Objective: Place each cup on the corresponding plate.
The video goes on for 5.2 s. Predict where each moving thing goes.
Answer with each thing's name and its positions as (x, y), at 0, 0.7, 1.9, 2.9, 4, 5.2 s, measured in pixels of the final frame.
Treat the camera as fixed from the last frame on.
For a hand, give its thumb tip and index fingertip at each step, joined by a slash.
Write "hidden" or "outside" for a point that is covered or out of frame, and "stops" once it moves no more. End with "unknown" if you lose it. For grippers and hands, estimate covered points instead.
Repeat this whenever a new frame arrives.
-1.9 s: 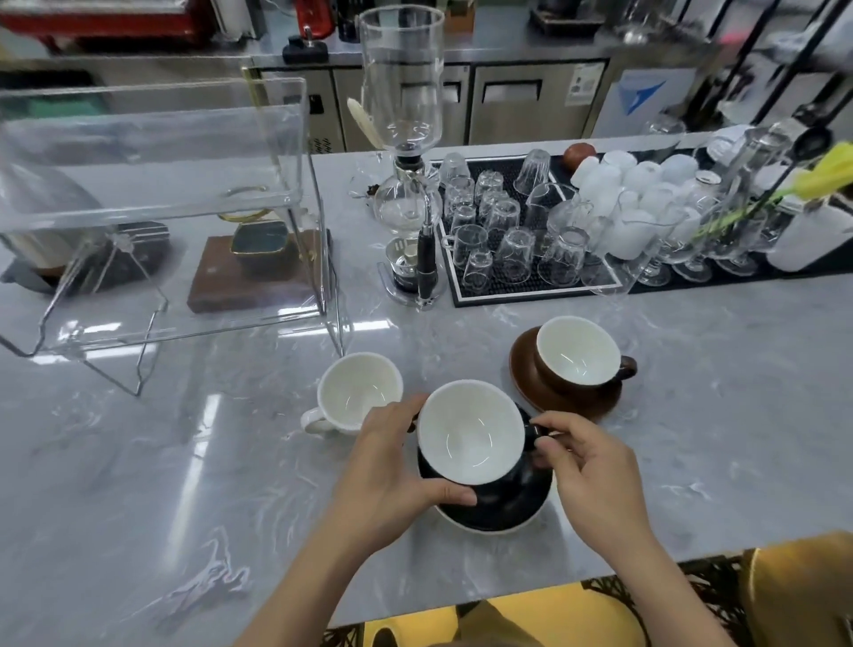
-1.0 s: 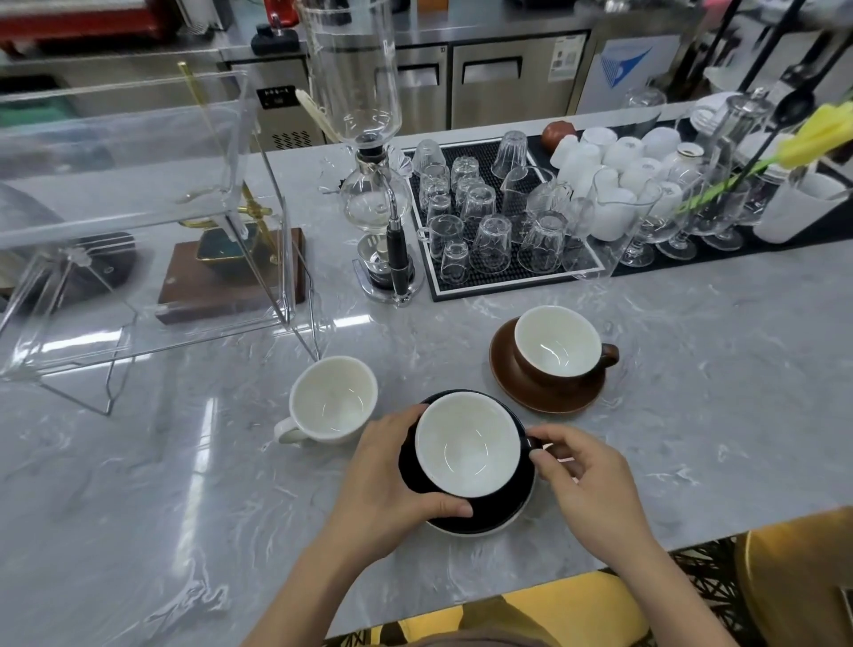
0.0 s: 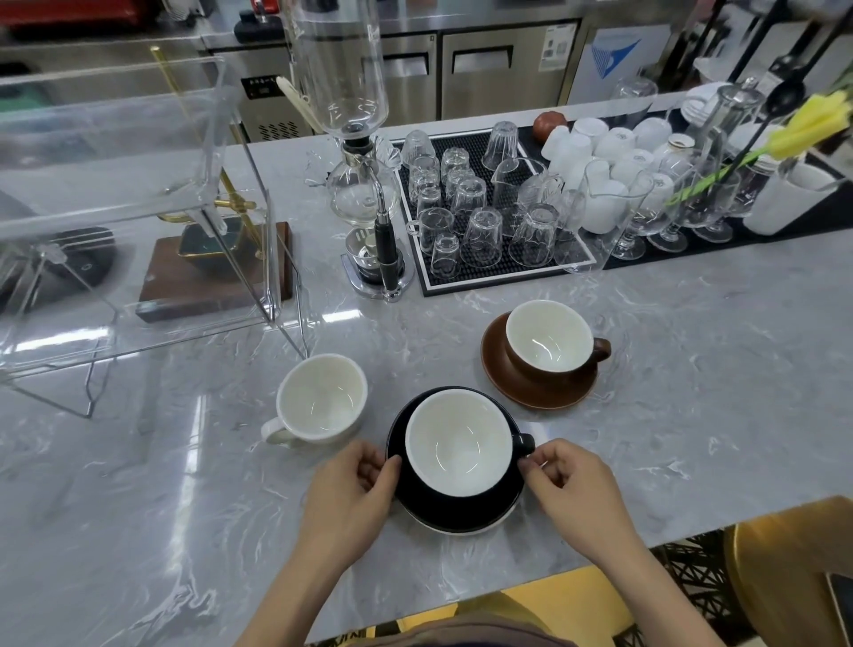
black cup with white inside: (458, 443) (461, 443) (257, 512) (188, 536) (158, 538) (158, 538)
black saucer: (458, 504) (458, 505) (257, 596) (203, 602) (215, 572) (215, 572)
left hand: (395, 458)/(386, 475) (398, 456)/(374, 487) (187, 549)/(147, 616) (123, 567)/(113, 623) (143, 471)/(151, 504) (284, 432)/(277, 415)
right hand: (520, 459)/(525, 474) (512, 465)/(536, 486) (335, 506)/(359, 525) (266, 523)/(281, 541) (325, 444)/(320, 450) (322, 449)/(330, 342)

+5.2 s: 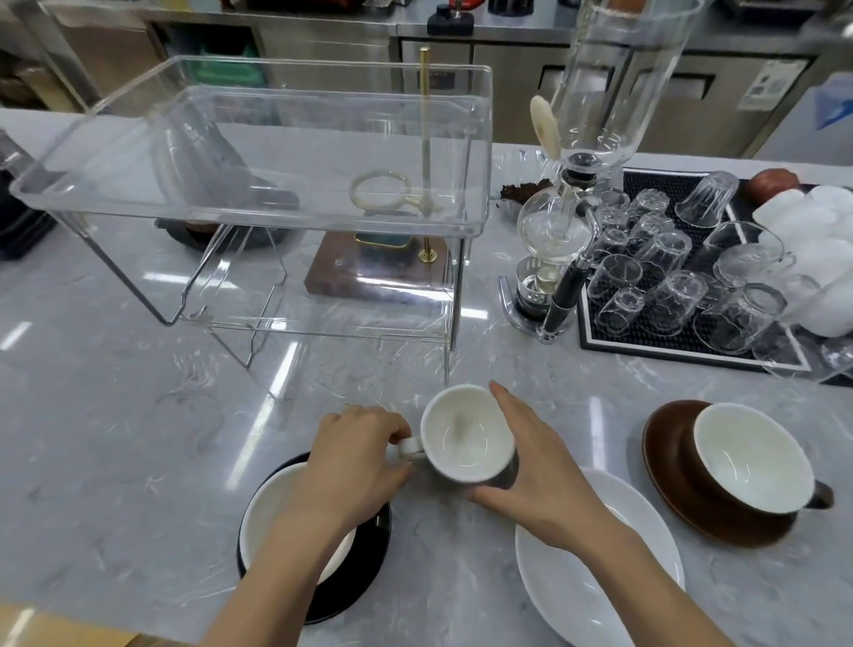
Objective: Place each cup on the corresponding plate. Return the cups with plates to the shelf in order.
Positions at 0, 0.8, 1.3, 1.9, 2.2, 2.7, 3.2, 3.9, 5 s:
white cup: (467, 435) (534, 465) (613, 534) (616, 558) (616, 557) (606, 549) (609, 551) (599, 527) (293, 366)
white saucer: (586, 567) (586, 567) (586, 567) (586, 567) (586, 567) (586, 567) (617, 637) (601, 626) (268, 459)
left hand: (420, 455)/(413, 432) (474, 477)/(468, 461) (553, 530)/(543, 509) (551, 564)/(543, 541) (547, 572)/(546, 539) (497, 504)/(512, 517) (545, 529)/(531, 518) (550, 531)/(531, 498) (188, 367)/(214, 361)
right hand: (458, 492)/(489, 378) (527, 538)/(566, 404) (605, 622)/(654, 470) outside/(651, 497) (614, 646)/(654, 502) (692, 569)/(703, 540) (692, 588)/(681, 540) (670, 550)/(671, 503) (351, 373)/(360, 353)

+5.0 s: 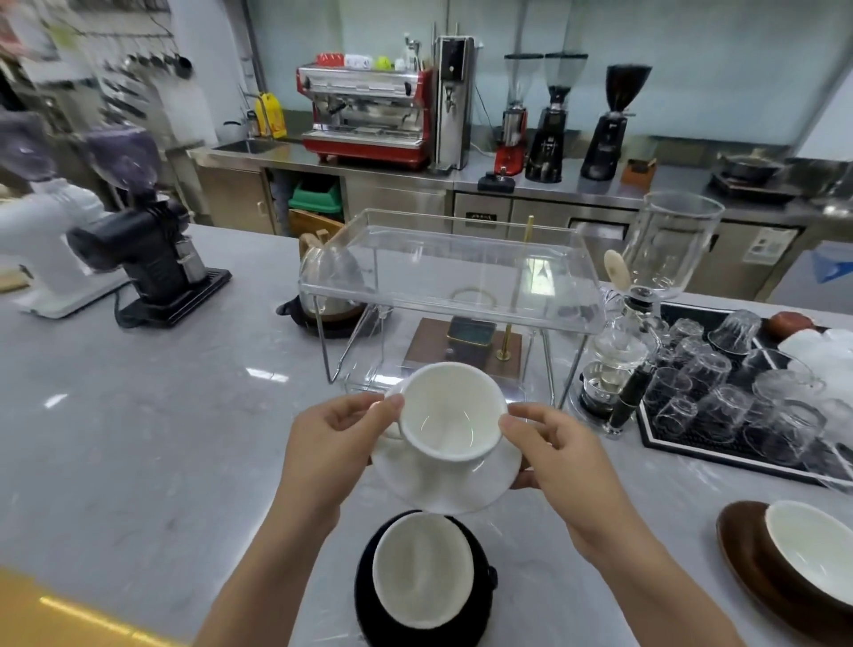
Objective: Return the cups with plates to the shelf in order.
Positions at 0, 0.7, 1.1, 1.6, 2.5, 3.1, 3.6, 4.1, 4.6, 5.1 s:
white cup: (452, 414) (449, 346) (450, 320) stops
white saucer: (446, 476) (447, 392) (446, 362) (446, 355) stops
left hand: (399, 401)/(399, 403) (407, 328)/(407, 336) (413, 306)/(415, 320) (417, 308)/(406, 321) (404, 363)/(402, 351) (379, 499)/(379, 489) (381, 541)/(369, 526) (377, 558)/(360, 538) stops
right hand: (501, 420)/(501, 409) (490, 336)/(494, 342) (482, 314)/(481, 323) (481, 308)/(484, 321) (469, 376)/(475, 346) (496, 503)/(496, 480) (483, 546)/(498, 523) (469, 558)/(497, 537) (462, 557)/(491, 537) (463, 554)/(488, 533)

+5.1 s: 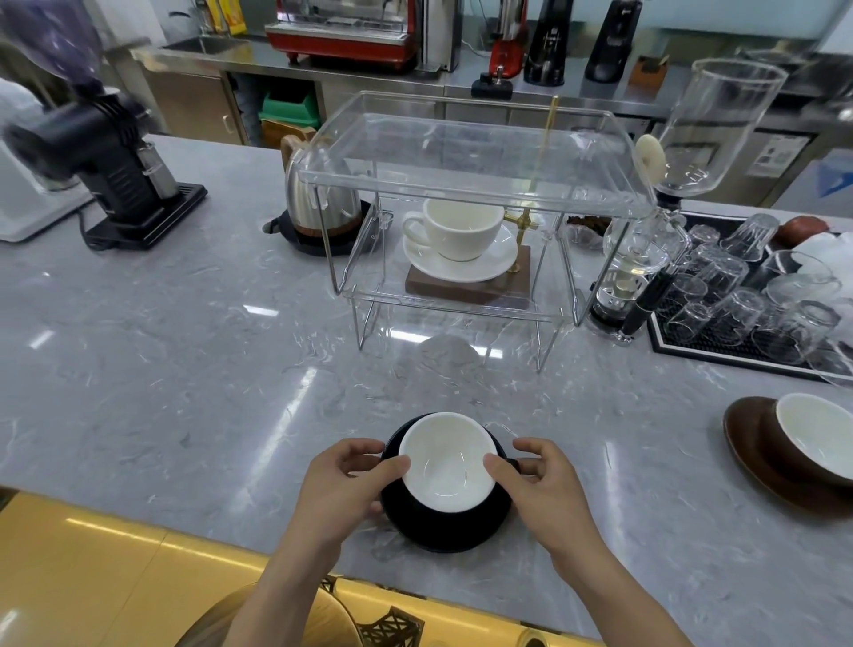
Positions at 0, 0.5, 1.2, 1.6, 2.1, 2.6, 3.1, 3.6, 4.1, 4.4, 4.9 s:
black cup with white inside: (448, 463) (448, 406) (443, 289) (432, 175) (421, 82) (415, 84) (412, 106) (412, 104) (410, 100) (409, 99) (400, 93)
black saucer: (446, 524) (448, 468) (439, 351) (427, 236) (416, 129) (410, 128) (408, 149) (409, 145) (407, 144) (408, 144) (390, 135)
left hand: (403, 464)/(386, 449) (400, 403)/(388, 391) (380, 257)/(364, 272) (352, 105)/(338, 145) (360, 15)/(343, 56) (363, 43)/(343, 65) (362, 74)/(346, 90) (357, 68)/(348, 94) (359, 56)/(347, 90) (356, 61)/(342, 91) (349, 35)/(348, 69)
right hand: (486, 455)/(508, 436) (492, 398)/(513, 380) (502, 261)/(517, 257) (494, 107)/(505, 141) (465, 34)/(471, 79) (447, 54)/(466, 85) (445, 88)/(464, 113) (447, 86)/(462, 112) (443, 82)/(465, 113) (442, 76)/(466, 115) (471, 51)/(496, 91)

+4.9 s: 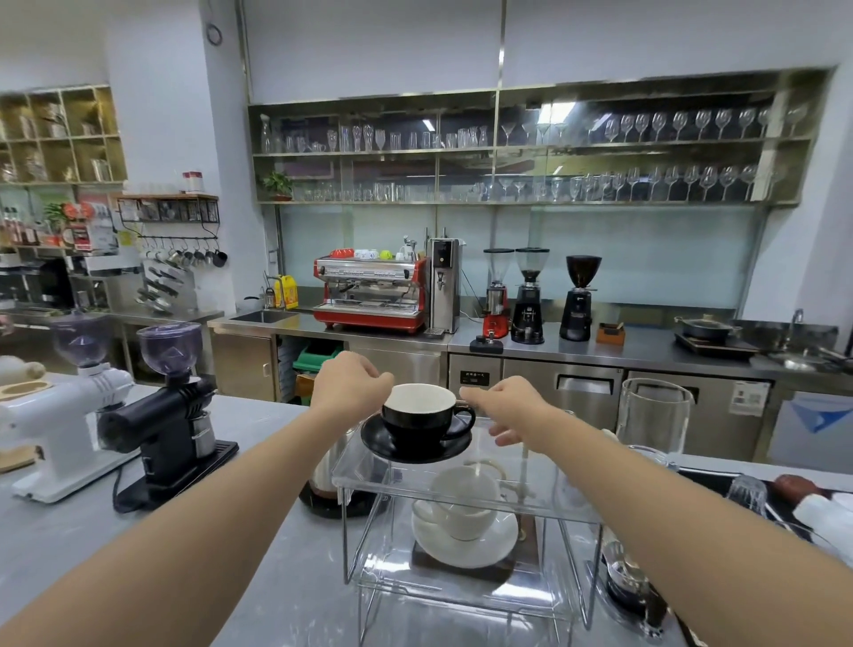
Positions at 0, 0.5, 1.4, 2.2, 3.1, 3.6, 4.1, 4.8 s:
brown cup with white inside: outside outside outside outside outside outside outside (838, 629)
left hand: (380, 381)/(377, 402) (530, 389)/(518, 379) (828, 622)/(808, 575) outside outside outside outside (788, 612)/(744, 612)
right hand: (461, 390)/(482, 409) (534, 407)/(550, 373) outside outside outside outside outside outside

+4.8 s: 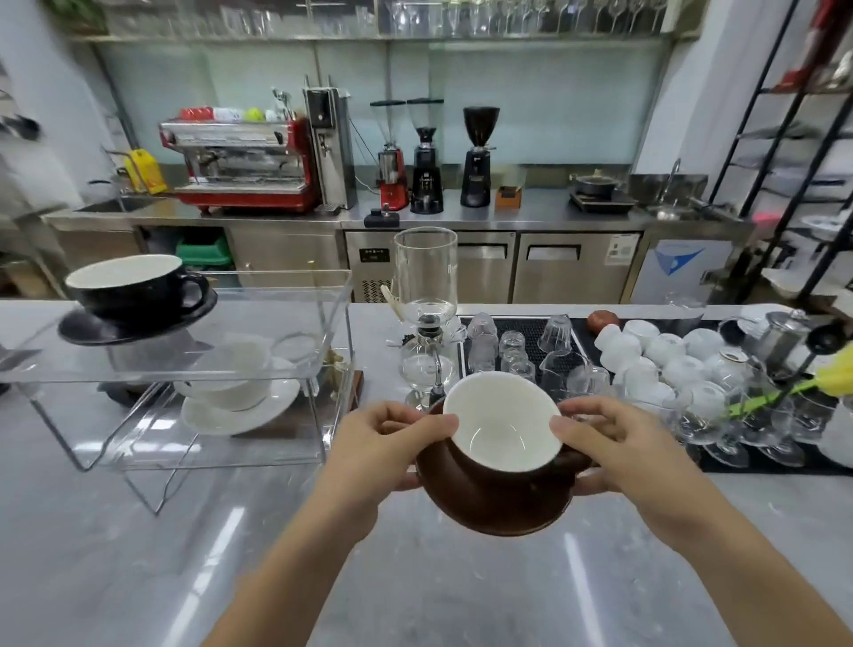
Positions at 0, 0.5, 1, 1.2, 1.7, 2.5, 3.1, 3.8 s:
brown cup with white inside: (503, 428) (438, 310) (295, 245) (262, 241) (246, 257) (258, 281) stops
brown saucer: (496, 498) (425, 382) (290, 312) (261, 305) (250, 306) (264, 327) (267, 325) (260, 324)
left hand: (450, 424)/(429, 429) (382, 302)/(353, 302) (238, 242)/(209, 245) (207, 239)/(190, 246) (199, 258)/(182, 278) (224, 286)/(212, 310) (225, 279)/(211, 309) (188, 275)/(176, 311)
right hand: (551, 426)/(554, 412) (487, 301)/(489, 291) (340, 230)/(353, 219) (305, 228)/(320, 217) (280, 236)/(294, 247) (299, 265)/(299, 266) (298, 261)/(298, 270) (310, 253)/(315, 264)

